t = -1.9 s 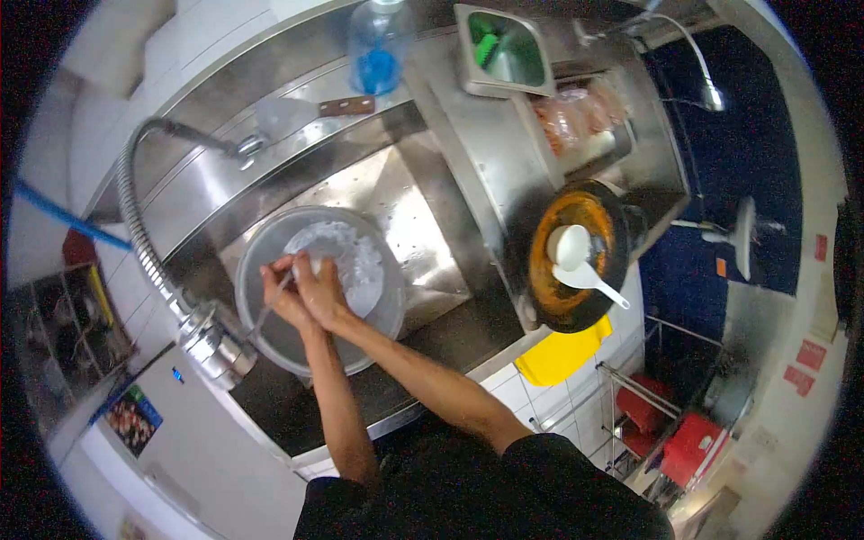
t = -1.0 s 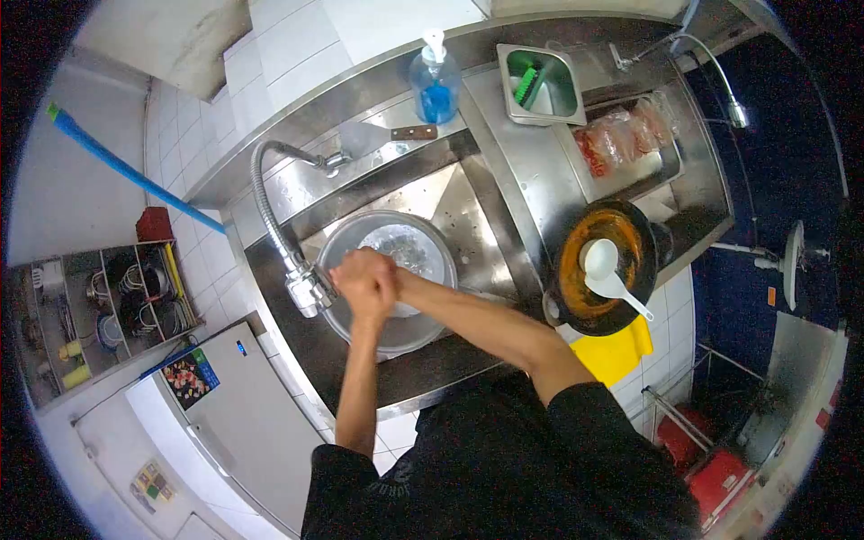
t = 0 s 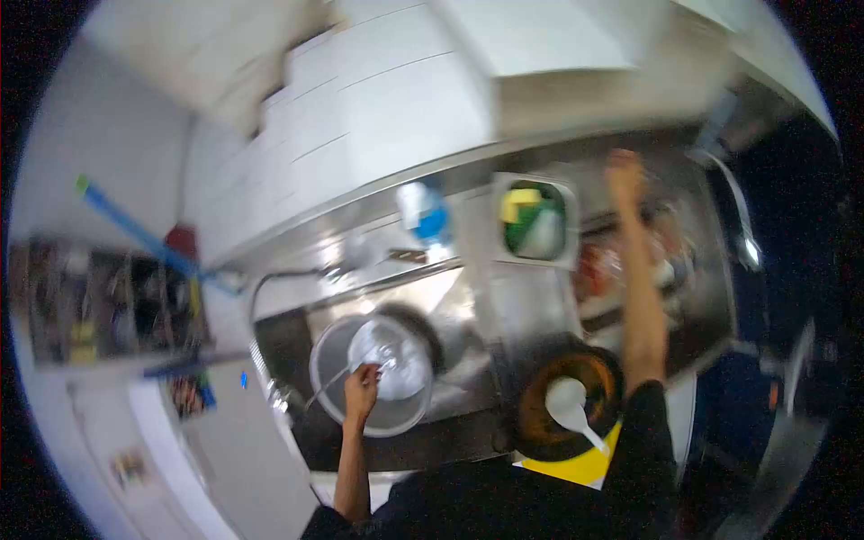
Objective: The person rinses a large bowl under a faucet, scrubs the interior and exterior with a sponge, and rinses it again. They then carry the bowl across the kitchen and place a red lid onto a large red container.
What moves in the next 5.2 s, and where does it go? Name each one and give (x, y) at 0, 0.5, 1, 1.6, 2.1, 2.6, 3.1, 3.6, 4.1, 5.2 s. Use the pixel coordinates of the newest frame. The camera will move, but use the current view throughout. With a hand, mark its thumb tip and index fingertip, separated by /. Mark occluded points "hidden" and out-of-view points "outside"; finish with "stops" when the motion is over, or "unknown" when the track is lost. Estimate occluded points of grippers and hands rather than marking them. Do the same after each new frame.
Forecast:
large metal bowl: (371, 374) (371, 374) (371, 374) (371, 374) (371, 374) (371, 374) (377, 376) (372, 429) (367, 421) (396, 372)
flexible chrome faucet: (254, 324) (254, 324) (254, 324) (281, 345) (271, 357) (271, 357) (271, 357) (264, 349) (284, 335) (286, 339)
left hand: (373, 368)/(378, 367) (340, 279)/(337, 276) (364, 393)/(375, 392) (296, 407)/(288, 385) (296, 397)/(314, 381) (311, 415)/(329, 408) (312, 450)/(321, 450) (276, 405)/(267, 380) (306, 392)/(287, 358) (338, 404)/(347, 406)
right hand: (610, 168)/(616, 155) (642, 167)/(644, 163) (515, 270)/(514, 263) (366, 437)/(368, 429) (367, 394)/(355, 389) (360, 415)/(369, 403) (381, 439)/(379, 432) (348, 440)/(365, 436) (377, 429)/(399, 425) (449, 420)/(435, 412)

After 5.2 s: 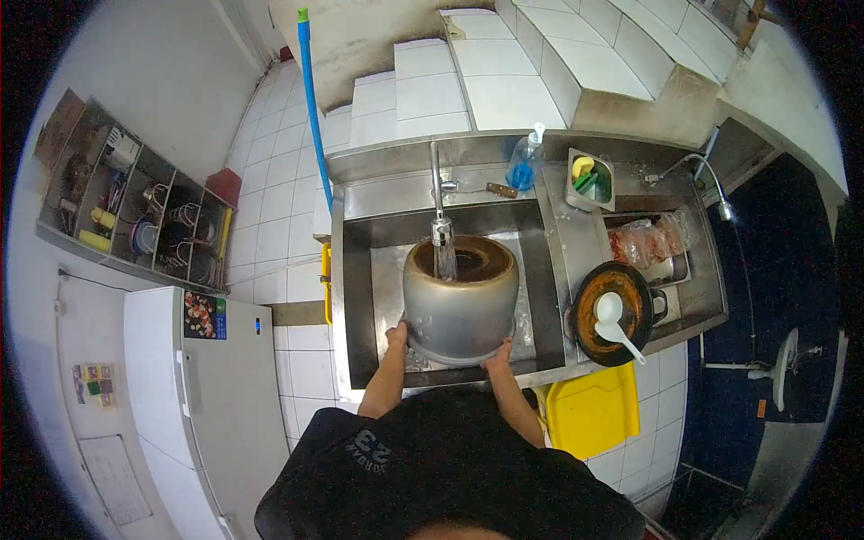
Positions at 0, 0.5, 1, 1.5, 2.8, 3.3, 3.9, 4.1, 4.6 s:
large metal bowl: (460, 297) (457, 287) (440, 295) (459, 298) (406, 288) (429, 275) (434, 285) (457, 282) (440, 297)
left hand: (401, 317)/(404, 326) (429, 267)/(428, 271) (440, 246)/(446, 250) (414, 292)/(404, 286) (349, 313)/(342, 316) (376, 301)/(371, 301) (375, 304)/(375, 307) (410, 316)/(406, 314) (395, 332)/(393, 334)
right hand: (510, 335)/(492, 334) (472, 348)/(473, 348) (473, 309)/(476, 317) (496, 312)/(496, 321) (482, 280)/(487, 285) (504, 276)/(516, 262) (479, 304)/(491, 289) (495, 284)/(507, 276) (480, 286)/(486, 278)

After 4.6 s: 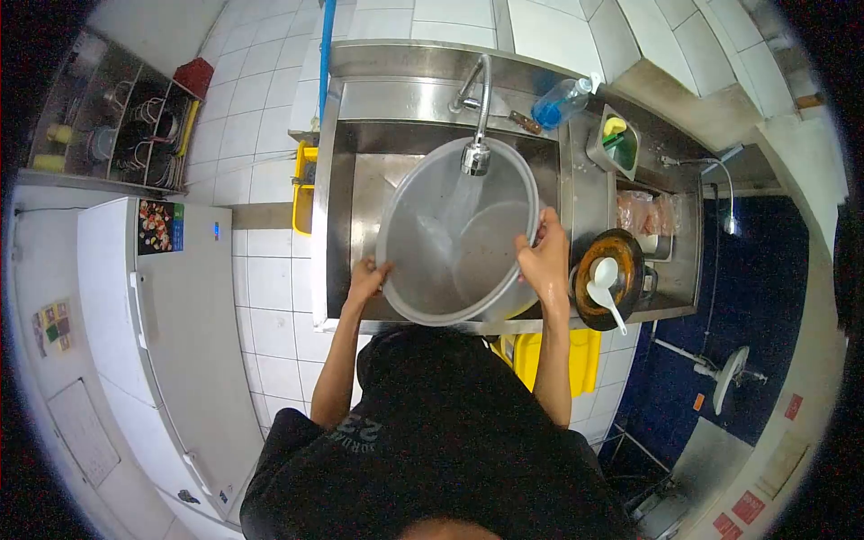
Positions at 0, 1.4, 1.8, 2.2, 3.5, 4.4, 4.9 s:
large metal bowl: (458, 232) (471, 200) (470, 226) (465, 230) (455, 263) (346, 208) (328, 210)
left hand: (390, 261)/(385, 261) (460, 247)/(463, 237) (409, 224)/(404, 211) (393, 264)/(389, 260) (382, 294)/(383, 296) (407, 277)/(395, 282) (455, 330)/(452, 331)
right hand: (523, 239)/(532, 231) (541, 221)/(554, 221) (537, 225)/(551, 224) (550, 228)/(555, 220) (541, 212)/(536, 196) (400, 259)/(404, 237) (362, 264)/(361, 244)

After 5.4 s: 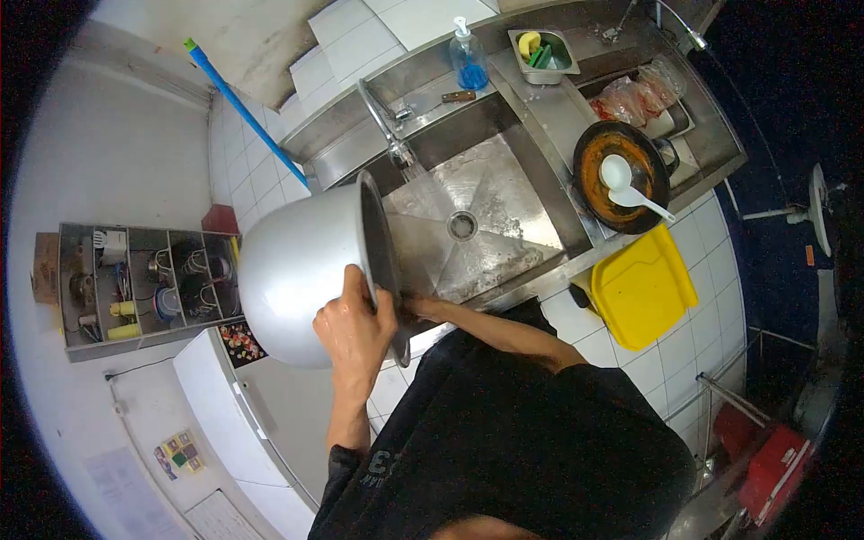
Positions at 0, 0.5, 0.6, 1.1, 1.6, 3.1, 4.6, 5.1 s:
large metal bowl: (324, 273) (344, 318) (344, 329) (411, 386) (473, 404) outside (720, 520) (729, 494)
left hand: (376, 291)/(364, 294) (330, 315)/(321, 325) (326, 333)/(319, 345) (338, 435)/(331, 426) (400, 410)/(400, 400) outside (704, 515)/(702, 513) (725, 485)/(722, 482)
right hand: (399, 304)/(397, 295) (423, 341)/(419, 340) (424, 343)/(424, 342) (468, 342)/(475, 319) (535, 451)/(545, 437) outside outside outside

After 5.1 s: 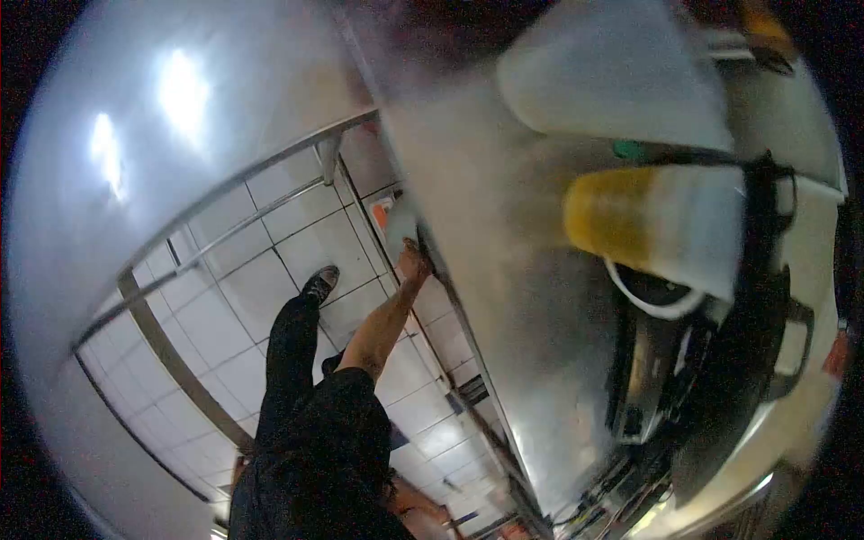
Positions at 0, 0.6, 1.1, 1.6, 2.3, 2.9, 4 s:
large metal bowl: (402, 227) (461, 223) stops
round red lid: hidden hidden hidden (433, 75) (428, 87) (418, 91) (412, 92)
large red container: (384, 163) (384, 163) (384, 163) (412, 145) (408, 162) (396, 168) (366, 161)
left hand: (429, 249)/(412, 237) (382, 277)/(377, 270) (404, 166)/(400, 155) (394, 96)/(388, 104) (385, 117)/(371, 108) (361, 115)/(347, 101) (344, 88)/(347, 86)
right hand: (384, 468)/(389, 463) (414, 288)/(420, 289) (412, 293)/(418, 294) (411, 294)/(416, 296) (410, 292)/(414, 293) (413, 293)/(416, 294) (400, 142)/(412, 126)

